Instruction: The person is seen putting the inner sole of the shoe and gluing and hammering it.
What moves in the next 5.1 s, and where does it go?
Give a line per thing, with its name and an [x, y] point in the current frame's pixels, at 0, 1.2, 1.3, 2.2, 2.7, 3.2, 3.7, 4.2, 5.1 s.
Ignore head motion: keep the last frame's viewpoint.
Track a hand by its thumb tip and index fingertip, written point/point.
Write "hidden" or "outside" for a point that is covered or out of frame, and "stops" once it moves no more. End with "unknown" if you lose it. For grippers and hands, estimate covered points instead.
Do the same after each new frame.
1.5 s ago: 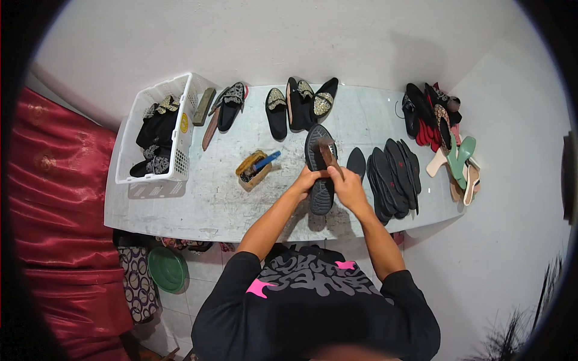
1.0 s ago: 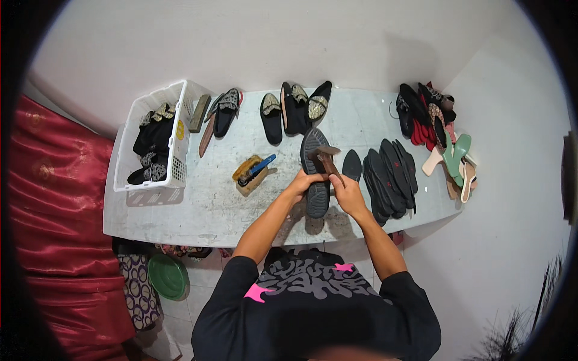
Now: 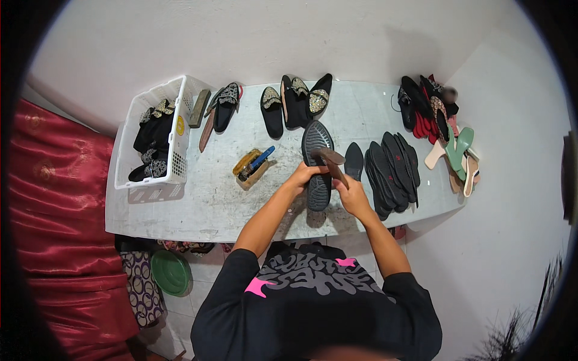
hammer with wooden handle: [334, 168] [344, 161] [354, 161] [344, 168] [351, 150] [338, 156] [340, 156] [343, 152] [337, 140]
left hand: [327, 169]/[328, 161] [330, 169]/[329, 161] [329, 169]/[328, 161] [324, 186]/[310, 178] [322, 175]/[317, 172] [325, 177]/[317, 173] [329, 181]/[323, 174] stops
right hand: [336, 176]/[338, 179] [347, 178]/[346, 185] [351, 177]/[349, 186] [342, 182]/[344, 186] [345, 167]/[344, 175] [339, 169]/[340, 179] [341, 166]/[345, 165] [339, 164]/[343, 166] [335, 156]/[338, 163]

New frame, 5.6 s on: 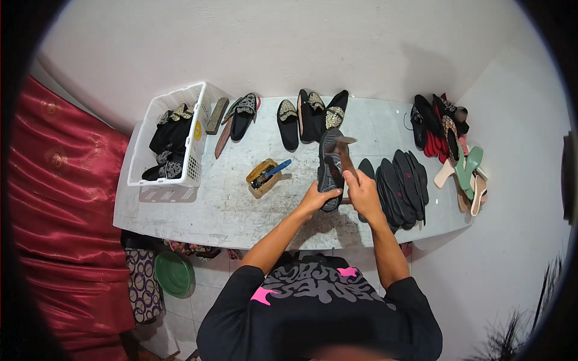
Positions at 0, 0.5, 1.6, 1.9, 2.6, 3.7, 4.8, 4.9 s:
hammer with wooden handle: [345, 158] [345, 166] [352, 178] [361, 173] [363, 171] [368, 195] [360, 201] [361, 197]
left hand: [340, 191]/[336, 184] [341, 185]/[332, 180] [336, 146]/[337, 145] [334, 145]/[333, 143] [340, 152]/[329, 147] [341, 151]/[331, 146] [342, 153]/[328, 147] [342, 153]/[327, 148]
right hand: [347, 173]/[349, 181] [350, 179]/[352, 188] [354, 188]/[356, 195] [356, 187]/[357, 193] [360, 187]/[361, 195] [363, 202]/[356, 203] [361, 211]/[362, 207] [362, 209]/[365, 210]

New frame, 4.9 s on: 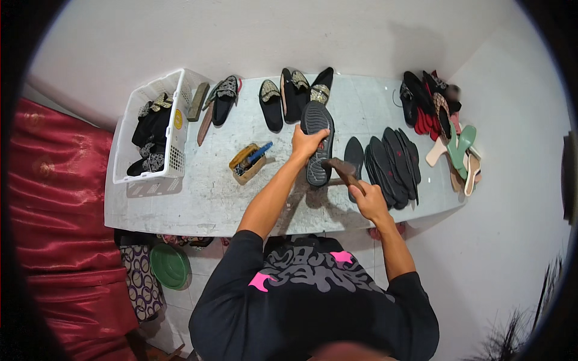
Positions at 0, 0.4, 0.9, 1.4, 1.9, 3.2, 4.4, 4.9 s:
hammer with wooden handle: [349, 178] [349, 180] [348, 182] [345, 176] [346, 184] [344, 175] [349, 149] [361, 151]
left hand: [327, 133]/[311, 128] [328, 132]/[313, 128] [328, 131]/[314, 127] [327, 131]/[312, 128] [330, 131]/[316, 128] [320, 135]/[312, 130] [328, 168]/[331, 154] [330, 168]/[333, 153]
right hand: [351, 191]/[354, 191] [352, 189]/[350, 185] [350, 186]/[351, 188] [347, 186]/[353, 192] [350, 188]/[357, 194] [345, 189]/[348, 189] [344, 167]/[350, 168] [349, 165]/[353, 167]

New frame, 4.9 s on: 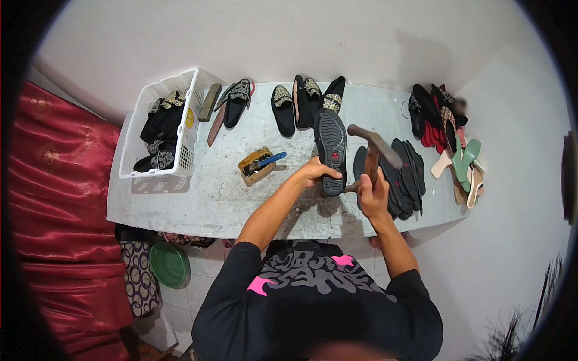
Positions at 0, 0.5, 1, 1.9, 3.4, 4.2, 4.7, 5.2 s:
black loafer with silver patterned toe: [331, 152] [330, 154] [329, 153] [329, 153] [319, 157] [337, 123] [331, 143] [297, 150]
hammer with wooden handle: [372, 162] [347, 155] [372, 164] [337, 185] stops
left hand: [339, 177]/[343, 162] [340, 176]/[342, 162] [338, 176]/[340, 164] [337, 184]/[323, 172] [318, 158]/[319, 170] [304, 144]/[302, 121] [293, 163]/[297, 143] [267, 171]/[245, 156]
right hand: [359, 175]/[362, 177] [351, 165]/[354, 169] [370, 173]/[375, 178] [347, 134]/[352, 136] [321, 127]/[313, 131] [373, 126]/[375, 110] [377, 143]/[368, 131] [341, 148]/[339, 135]

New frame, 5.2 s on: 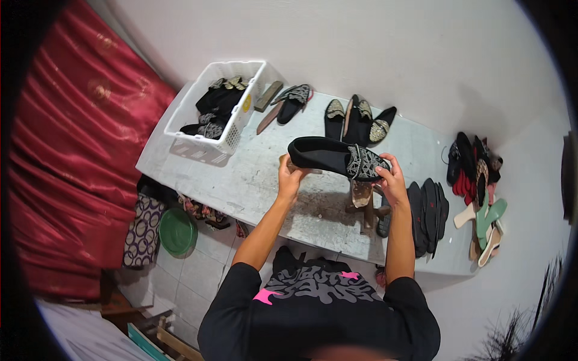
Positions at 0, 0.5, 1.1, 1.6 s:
black loafer with silver patterned toe: [339, 158] [274, 152] [215, 129] [208, 112]
left hand: [306, 169]/[291, 149] [231, 153]/[241, 148] [192, 129]/[195, 126] [192, 110]/[191, 102]
right hand: [378, 168]/[380, 156] [311, 151]/[314, 138] [248, 127]/[250, 117] [229, 117]/[230, 106]

